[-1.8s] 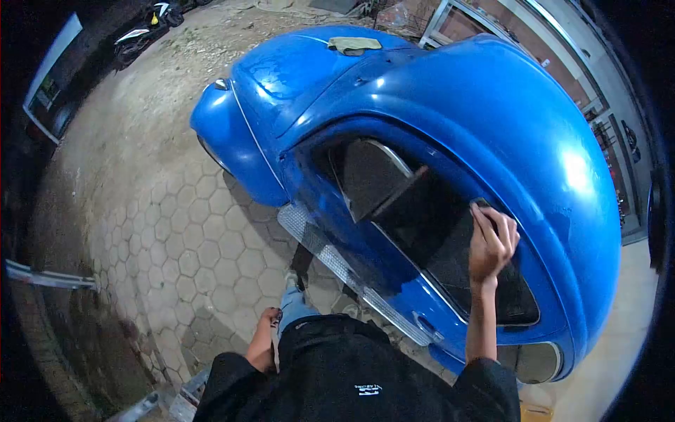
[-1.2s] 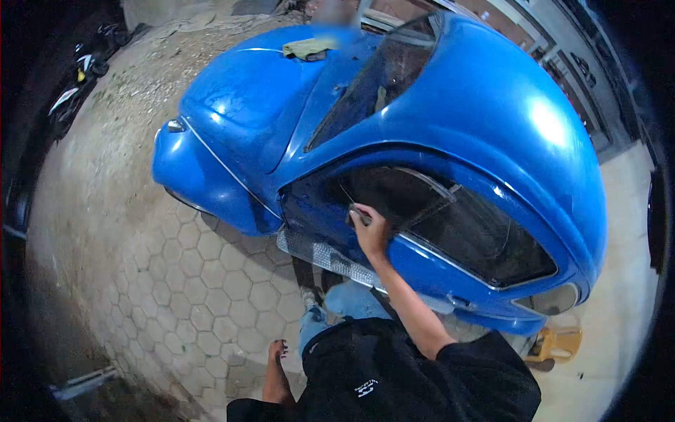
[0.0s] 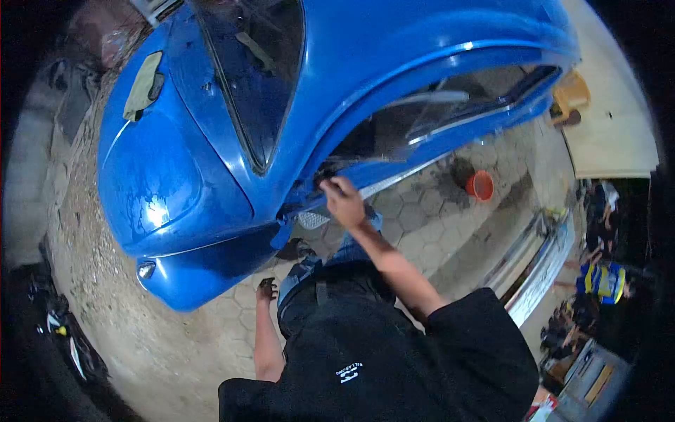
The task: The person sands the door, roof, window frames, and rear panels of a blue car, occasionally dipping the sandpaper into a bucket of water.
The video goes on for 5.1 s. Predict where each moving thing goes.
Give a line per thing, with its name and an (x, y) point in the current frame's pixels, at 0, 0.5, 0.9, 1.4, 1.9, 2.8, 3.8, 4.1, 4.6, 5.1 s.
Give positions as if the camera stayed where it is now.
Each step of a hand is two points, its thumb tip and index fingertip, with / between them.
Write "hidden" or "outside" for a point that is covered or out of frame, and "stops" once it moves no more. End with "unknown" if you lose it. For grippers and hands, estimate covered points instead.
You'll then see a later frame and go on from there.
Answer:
folded gray sandpaper: (328, 183) (366, 176) (332, 186) (319, 189) (320, 191) (321, 189) (355, 150) (352, 163) (366, 213) (455, 214)
left hand: (268, 279)/(273, 277) (265, 290)/(268, 288) (267, 281)/(271, 279) (276, 276)/(279, 274) (276, 273)/(279, 271) (278, 263)/(281, 262) (283, 254)/(286, 256) (284, 263)/(287, 263) (302, 223)/(312, 220) (441, 220)/(437, 215)
right hand: (327, 188)/(323, 183) (357, 172)/(359, 167) (333, 185)/(334, 179) (317, 189)/(317, 182) (319, 185)/(321, 181) (318, 185)/(322, 181) (353, 136)/(353, 135) (360, 154)/(356, 151) (362, 219)/(373, 215) (465, 209)/(454, 193)

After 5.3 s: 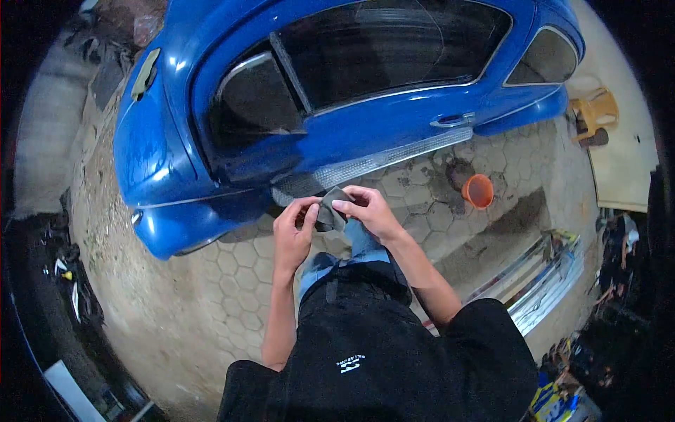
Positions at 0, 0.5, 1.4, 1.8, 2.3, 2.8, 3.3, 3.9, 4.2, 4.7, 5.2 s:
folded gray sandpaper: (331, 209) (404, 291) (502, 207) (478, 190) (491, 196) (488, 172) (509, 64) outside (260, 19) (218, 151) (234, 176)
left hand: (315, 207)/(317, 202) (397, 303)/(392, 286) (471, 229)/(468, 221) (482, 237)/(476, 234) (494, 247)/(487, 248) (483, 291)/(484, 291) (410, 280)/(409, 276) (378, 281)/(381, 278) (342, 271)/(346, 272) (282, 272)/(288, 270) (307, 291)/(314, 290)
right hand: (335, 204)/(332, 200) (409, 285)/(409, 281) (501, 203)/(500, 203) (481, 189)/(479, 190) (491, 192)/(488, 193) (483, 167)/(484, 168) (508, 71)/(506, 56) outside (279, 32)/(257, 20) (222, 162)/(208, 154) (250, 179)/(235, 176)

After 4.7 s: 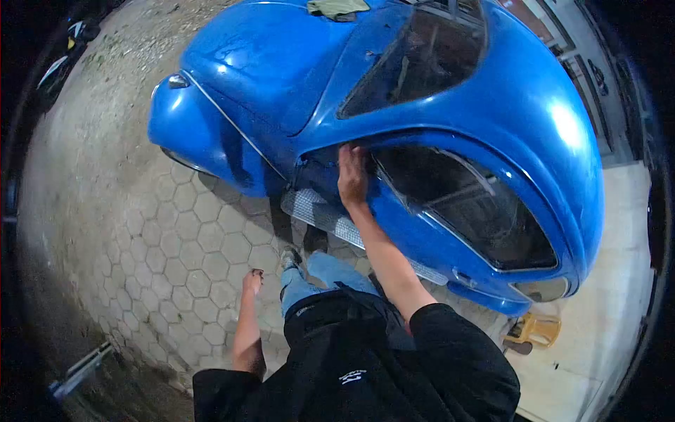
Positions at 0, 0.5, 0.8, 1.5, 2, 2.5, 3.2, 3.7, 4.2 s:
folded gray sandpaper: (355, 155) (320, 173) (311, 175) (332, 186) (306, 173) (299, 172) (302, 163) (303, 165) (305, 168)
left hand: (257, 270)/(261, 272) (266, 303)/(269, 306) (262, 285)/(262, 287) (228, 291)/(234, 295) (198, 232)/(203, 233) (211, 215)/(211, 220) (199, 174)/(198, 179) (213, 145)/(210, 150) (213, 146)/(213, 150)
right hand: (346, 165)/(346, 146) (329, 190)/(322, 174) (323, 194)/(315, 183) (335, 202)/(326, 187) (311, 170)/(312, 172) (309, 170)/(303, 170) (315, 164)/(309, 161) (317, 164)/(312, 164) (321, 167)/(313, 165)

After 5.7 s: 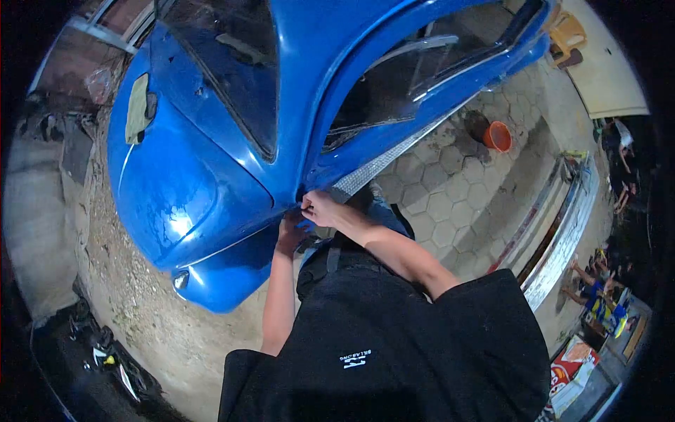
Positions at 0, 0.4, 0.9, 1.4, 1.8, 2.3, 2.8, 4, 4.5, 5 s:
left hand: (297, 215)/(304, 212) (297, 209)/(308, 203) (305, 212)/(307, 208) (297, 205)/(306, 197) (302, 204)/(308, 200) (294, 206)/(296, 205) (295, 208)/(305, 208) (290, 205)/(302, 207) stops
right hand: (302, 201)/(305, 202) (310, 197)/(314, 198) (358, 176)/(347, 175) (395, 160)/(387, 159) (375, 164)/(367, 165) (312, 200)/(311, 207) (307, 209)/(309, 213) (313, 200)/(316, 205) (299, 207)/(304, 209) (306, 210)/(310, 211)

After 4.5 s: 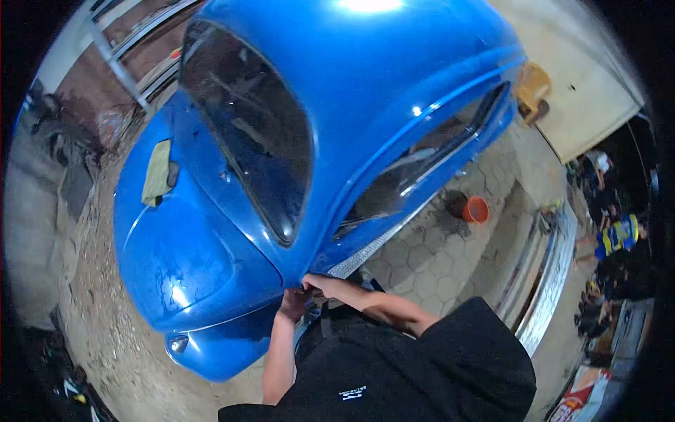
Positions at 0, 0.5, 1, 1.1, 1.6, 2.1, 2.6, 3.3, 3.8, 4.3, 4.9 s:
folded gray sandpaper: (307, 289) (307, 287) (311, 285) (311, 285) (311, 289) (311, 288) (311, 287) (390, 237) (430, 186) (462, 154) (503, 115)
left hand: (297, 284)/(306, 289) (294, 283)/(307, 285) (294, 291)/(306, 277) (296, 291)/(307, 280) (294, 289)/(302, 284) (299, 283)/(304, 285) (302, 291)/(307, 292) (352, 260)/(356, 260) (367, 322)/(367, 324) (386, 280)/(384, 283) (438, 299)/(438, 303)
right hand: (304, 287)/(307, 289) (309, 290)/(313, 291) (318, 284)/(315, 283) (318, 287)/(312, 284) (317, 289)/(321, 290) (323, 291)/(320, 291) (312, 285)/(311, 286) (397, 234)/(393, 232) (427, 192)/(433, 175) (460, 151)/(462, 146) (502, 115)/(504, 109)

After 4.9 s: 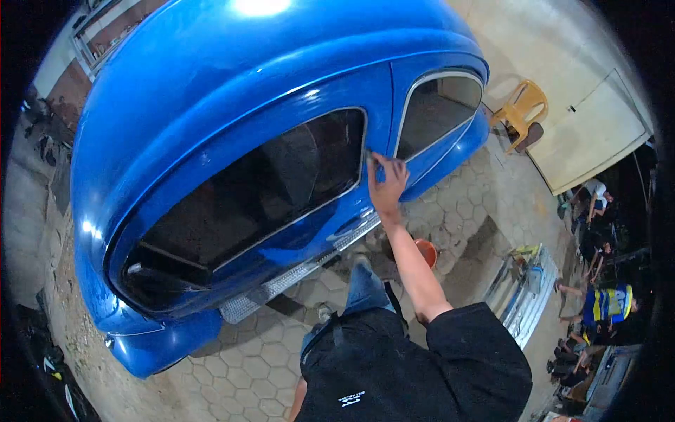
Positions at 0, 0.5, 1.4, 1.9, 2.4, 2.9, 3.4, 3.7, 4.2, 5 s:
folded gray sandpaper: (374, 162) (383, 102) (348, 91) (290, 112) (310, 97) (303, 101) (232, 134) (237, 134) (270, 116) (274, 115)
left hand: (305, 367)/(309, 369) (308, 289)/(311, 288) (313, 326)/(315, 322) (309, 358)/(312, 356) (283, 341)/(287, 336) (297, 342)/(301, 342) (267, 333)/(271, 336) (255, 317)/(256, 320) (244, 327)/(251, 330) (272, 320)/(277, 322)
right hand: (375, 162)/(376, 152) (376, 126)/(378, 104) (339, 116)/(331, 94) (283, 136)/(274, 124) (307, 105)/(305, 103) (299, 107)/(295, 100) (233, 139)/(223, 136) (238, 135)/(231, 135) (273, 120)/(265, 115) (269, 134)/(263, 120)

